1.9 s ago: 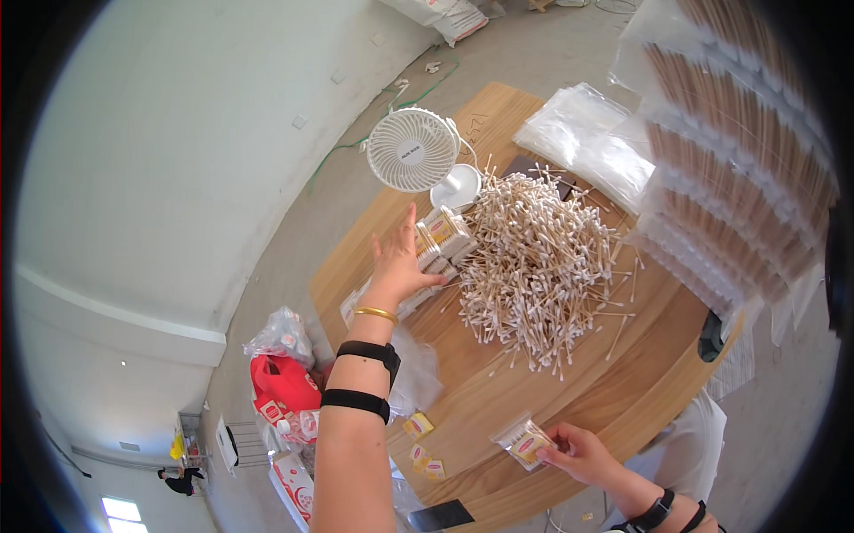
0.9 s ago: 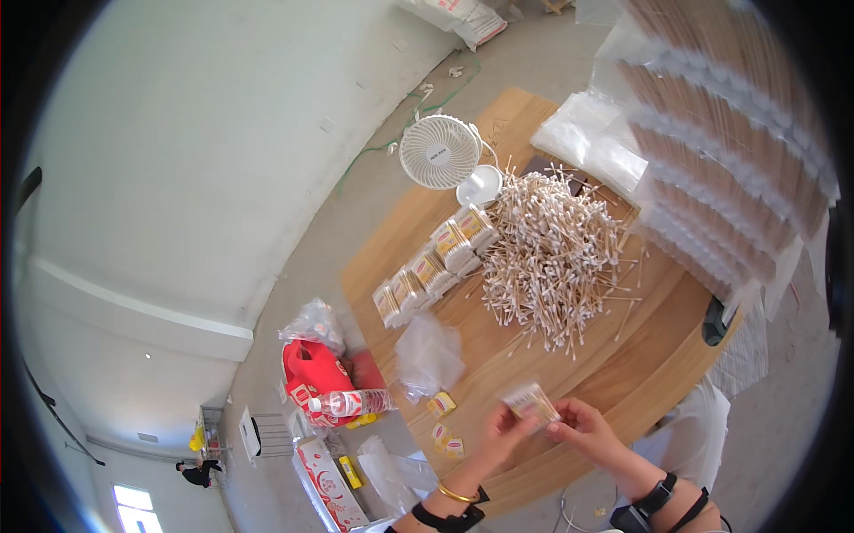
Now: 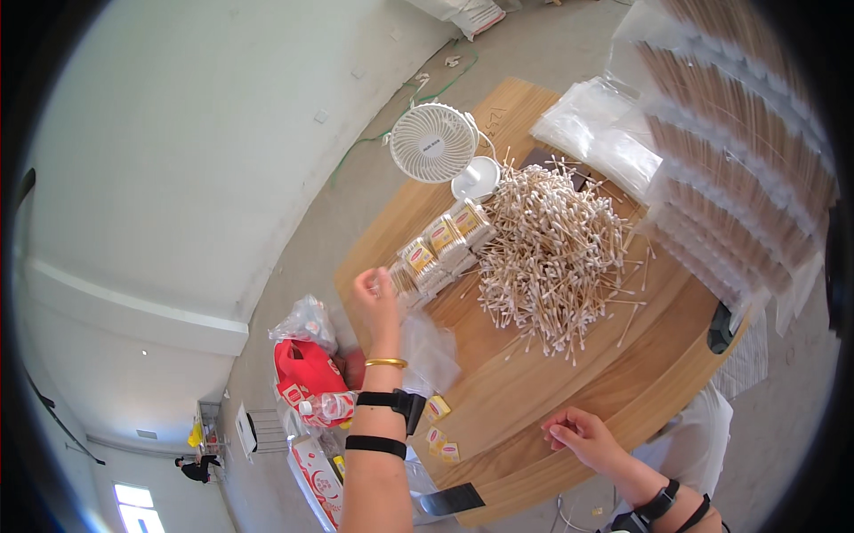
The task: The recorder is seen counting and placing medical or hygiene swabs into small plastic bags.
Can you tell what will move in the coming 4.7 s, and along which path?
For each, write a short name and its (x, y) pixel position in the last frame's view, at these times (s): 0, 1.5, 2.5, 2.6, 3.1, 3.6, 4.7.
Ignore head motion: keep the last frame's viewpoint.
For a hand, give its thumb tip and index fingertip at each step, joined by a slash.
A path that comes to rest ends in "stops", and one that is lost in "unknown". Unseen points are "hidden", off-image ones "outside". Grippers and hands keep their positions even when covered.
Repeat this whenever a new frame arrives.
small clear plastic bag: hidden hidden hidden hidden (457, 345) (466, 343) (467, 509)
left hand: (378, 276)/(363, 277) outside (426, 532)/(422, 522) outside/(421, 523) (438, 529)/(436, 519) (463, 522)/(462, 510) (469, 525)/(475, 516)
right hand: (548, 431)/(542, 429) (544, 419)/(538, 417) (488, 395)/(486, 386) (490, 396)/(488, 386) (467, 375)/(455, 357) (475, 377)/(466, 356) (474, 504)/(486, 495)

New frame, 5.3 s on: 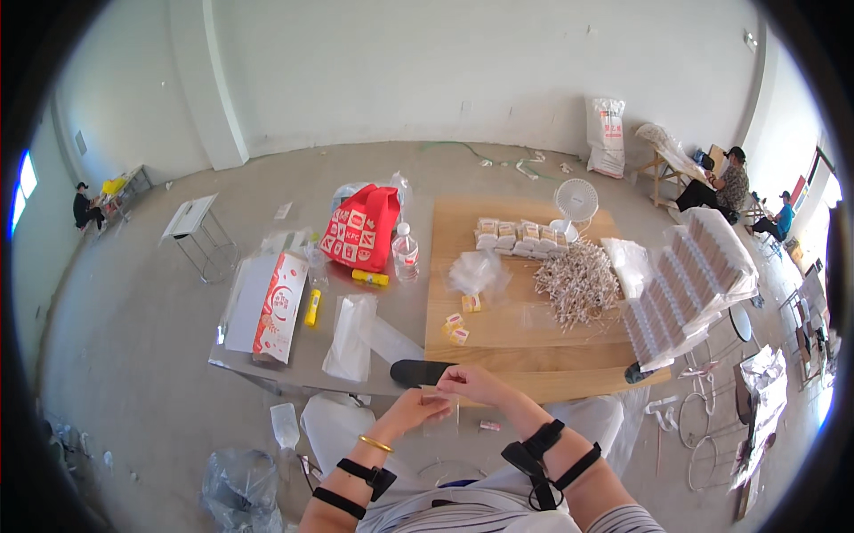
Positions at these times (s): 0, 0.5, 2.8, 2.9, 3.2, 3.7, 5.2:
small clear plastic bag: (436, 396) (431, 386) (402, 373) (403, 373) stops
left hand: (444, 401)/(449, 402) (432, 391)/(426, 388) (400, 390)/(397, 362) (401, 390)/(398, 362) (412, 391)/(412, 359) (451, 388)/(444, 355) (478, 386)/(483, 366)
right hand: (439, 384)/(438, 386) (446, 385)/(450, 383) (471, 407)/(472, 412) (471, 408)/(472, 413) (471, 409)/(471, 414) (515, 348)/(533, 330) (533, 339)/(532, 317)

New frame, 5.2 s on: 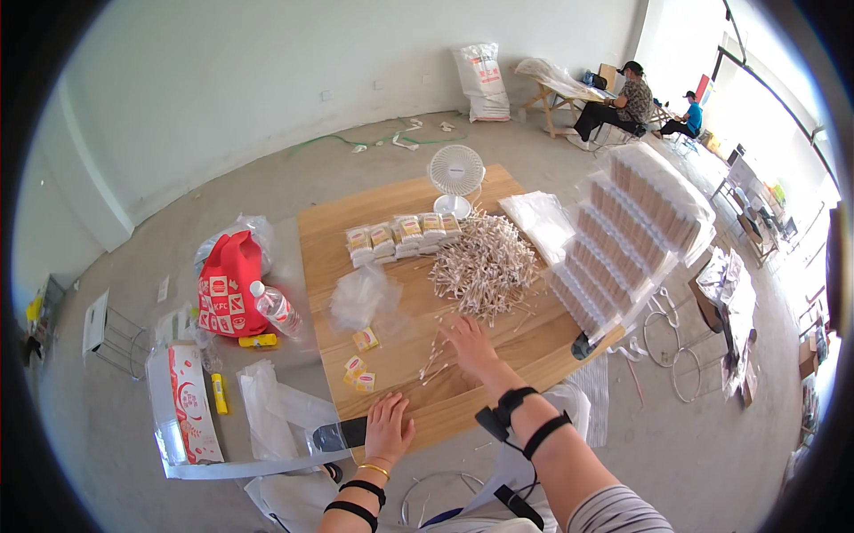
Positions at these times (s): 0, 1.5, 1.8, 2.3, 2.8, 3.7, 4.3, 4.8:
small bunch of cotton swabs: (438, 354) (438, 383) (431, 385) (434, 390) (441, 391) (427, 389) (428, 392) (429, 396)
left hand: (410, 422)/(406, 401) (439, 429)/(444, 396) (438, 411)/(436, 388) (438, 409)/(428, 380) (455, 417)/(440, 383) (453, 431)/(440, 396) (444, 411)/(429, 375) (446, 411)/(424, 377)
right hand: (453, 346)/(442, 325) (445, 368)/(444, 366) (440, 374)/(441, 371) (446, 382)/(443, 378) (439, 333)/(444, 310) (429, 375)/(428, 373) (435, 376)/(429, 369) (475, 371)/(470, 365)

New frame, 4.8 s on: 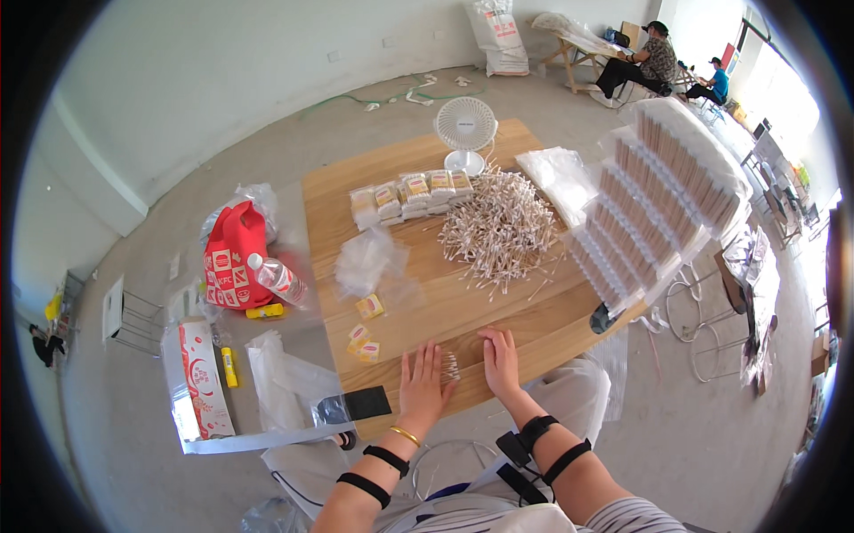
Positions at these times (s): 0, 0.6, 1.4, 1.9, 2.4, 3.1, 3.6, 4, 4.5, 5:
left hand: (456, 382)/(434, 346) (464, 360)/(433, 325) (440, 384)/(422, 343) (462, 399)/(441, 360) unknown
right hand: (487, 340)/(483, 334) (481, 344)/(479, 336) (479, 343)/(477, 337) (480, 343)/(478, 337) (453, 354)/(445, 343) (492, 321)/(493, 303) (476, 331)/(480, 323) (453, 323)/(458, 318) (472, 352)/(466, 343) (472, 367)/(469, 348)

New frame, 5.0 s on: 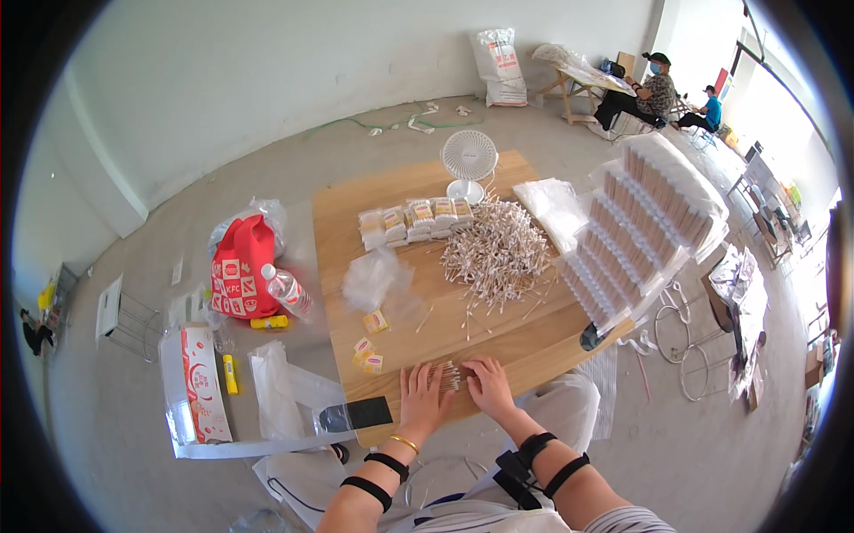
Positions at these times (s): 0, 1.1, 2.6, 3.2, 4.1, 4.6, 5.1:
small bunch of cotton swabs: (442, 376) (432, 381) (434, 386) (433, 385) (381, 405) (365, 411) (358, 414)
small yellow label card: (363, 348) (363, 348) (365, 360) (420, 382) (376, 402) (361, 409) (356, 411)
left hand: (452, 393)/(437, 364) (440, 396)/(409, 366) (372, 365)/(357, 354) (419, 378)/(408, 370) (353, 415)/(342, 418) stops
right hand: (468, 381)/(466, 363) (433, 401)/(439, 365) (426, 405)/(437, 366) (421, 404)/(433, 366) (378, 422)/(385, 385) (366, 425)/(370, 393) (359, 429)/(364, 395)

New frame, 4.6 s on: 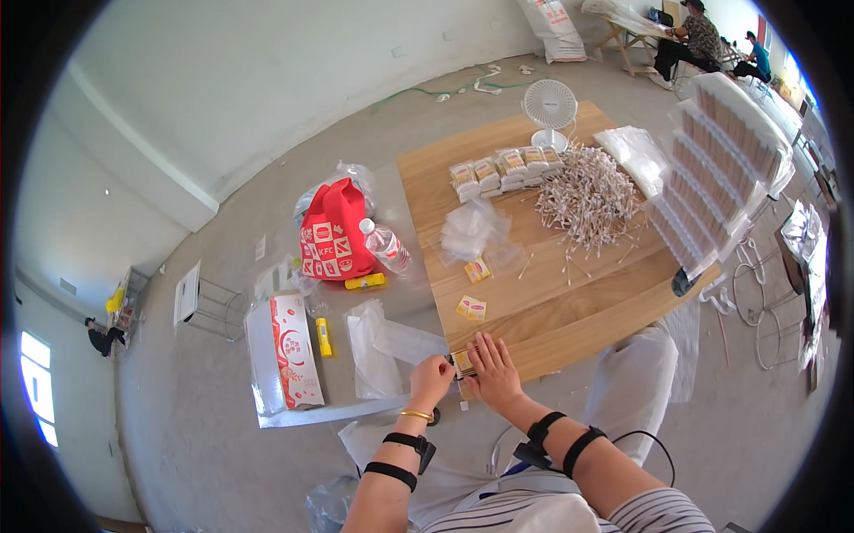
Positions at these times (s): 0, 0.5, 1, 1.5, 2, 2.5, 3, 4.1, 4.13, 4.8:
small bunch of cotton swabs: (468, 361) (461, 364) (458, 365) (451, 369) stops
small yellow label card: (463, 360) (458, 363) (457, 363) (451, 366) stops
few loose cotton swabs: hidden hidden hidden hidden hidden (546, 281) (534, 296) (524, 339) stops
left hand: (451, 367)/(446, 370) (453, 364)/(447, 370) (452, 365)/(448, 370) (414, 358)/(419, 365) (421, 361)/(425, 364) (442, 368)/(437, 362) (523, 332)/(517, 305) (529, 354)/(517, 320) (531, 354)/(519, 320) (519, 351)/(513, 322)
right hand: (465, 379)/(471, 344) (458, 383)/(465, 347) (458, 386)/(466, 350) (465, 384)/(476, 343) (470, 373)/(474, 338) (526, 292)/(536, 269) (519, 303)/(524, 279) (532, 331)/(532, 325) (537, 326)/(537, 320) (547, 285)/(544, 278)

